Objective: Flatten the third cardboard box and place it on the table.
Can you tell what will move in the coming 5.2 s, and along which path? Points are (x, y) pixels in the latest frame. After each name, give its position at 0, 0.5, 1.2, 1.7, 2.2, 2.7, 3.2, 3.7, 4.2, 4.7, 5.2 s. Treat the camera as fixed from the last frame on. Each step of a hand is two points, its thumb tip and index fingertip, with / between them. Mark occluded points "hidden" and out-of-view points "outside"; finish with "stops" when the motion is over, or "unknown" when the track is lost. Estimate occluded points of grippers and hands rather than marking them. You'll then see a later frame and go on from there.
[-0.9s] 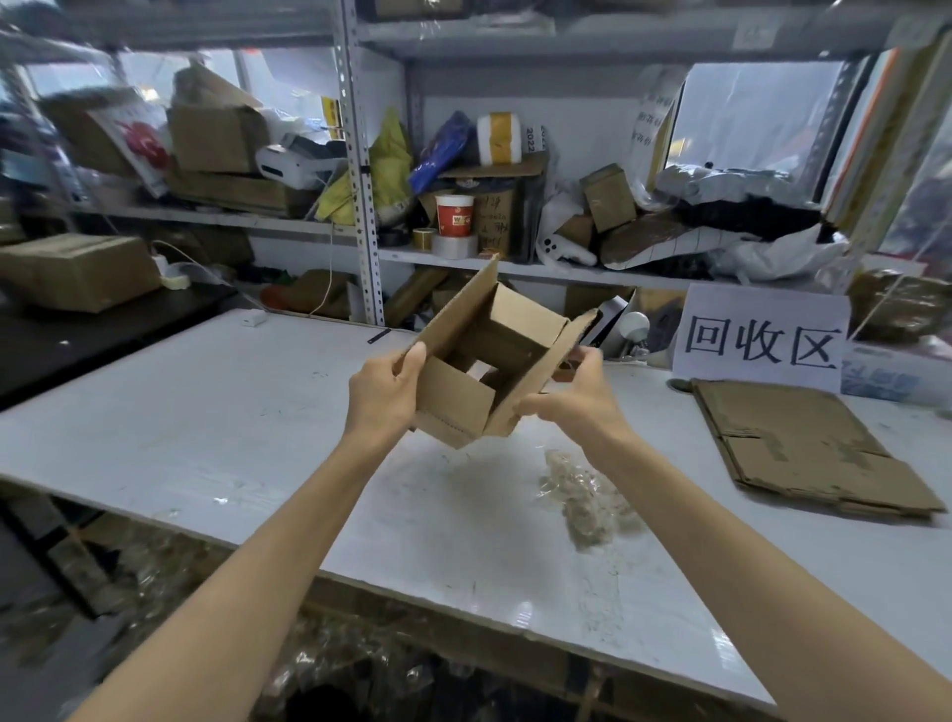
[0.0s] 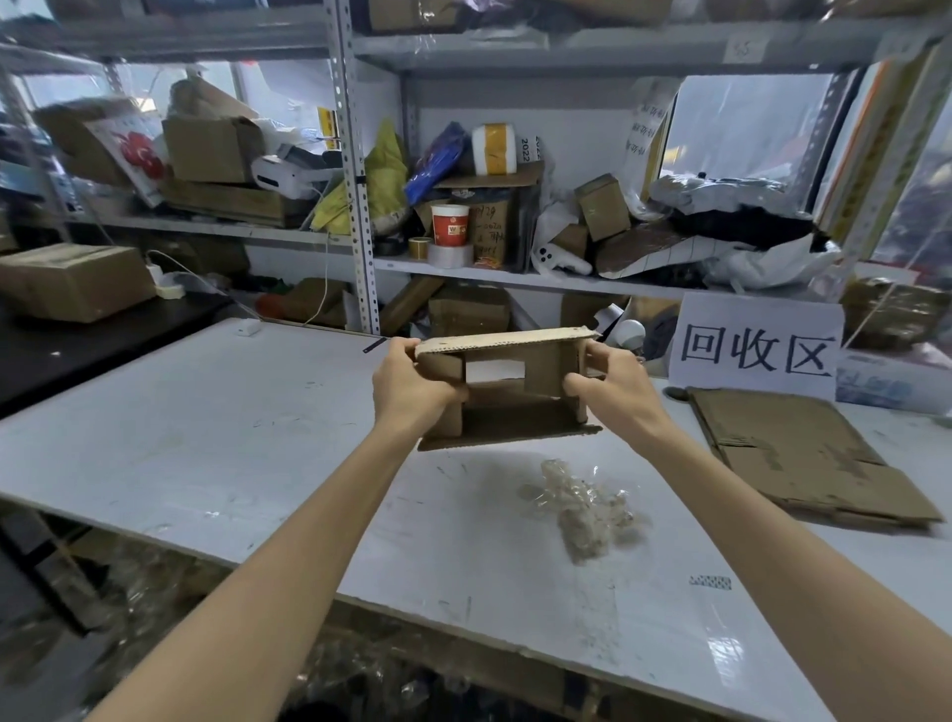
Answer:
small brown cardboard box: (507, 387) (511, 385) (510, 371) (520, 362) (548, 350) (522, 357) (500, 349) (507, 336) (563, 330) (586, 328) (653, 359)
left hand: (466, 384)/(427, 342) (413, 346)/(426, 354) (432, 347)/(439, 325) (464, 402)/(460, 337) (506, 401)/(488, 312) (490, 361)/(421, 306) (428, 322)/(441, 324) (510, 353)/(502, 334) (574, 332)/(534, 302) (537, 347)/(500, 315) (603, 389)/(561, 361)
right hand: (564, 379)/(559, 354) (609, 336)/(582, 351) (592, 344)/(600, 347) (590, 393)/(586, 340) (563, 365)/(629, 339) (603, 375)/(595, 331) (597, 388)/(576, 344) (548, 410)/(561, 378) (594, 382)/(579, 359) (702, 326)/(684, 315) (675, 377)/(709, 385)

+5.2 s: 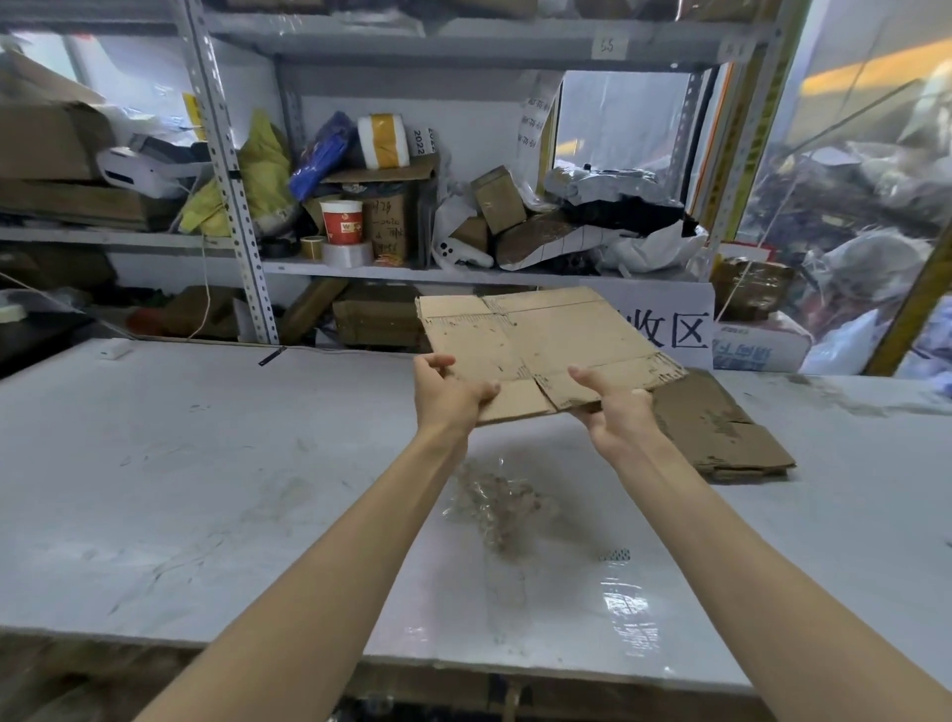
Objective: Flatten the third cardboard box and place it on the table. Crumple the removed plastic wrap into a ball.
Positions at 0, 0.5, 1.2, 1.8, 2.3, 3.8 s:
small brown cardboard box: (541, 350) (677, 403) (689, 408) stops
left hand: (496, 384)/(453, 360) (592, 379)/(582, 375) (653, 429)/(632, 420) (481, 468)/(485, 460) (473, 509)/(464, 498) (490, 503)/(489, 496)
right hand: (562, 366)/(597, 370) (748, 416)/(773, 401) (753, 440)/(758, 421) (512, 497)/(531, 475) (496, 527)/(509, 489) (508, 517)/(502, 508)

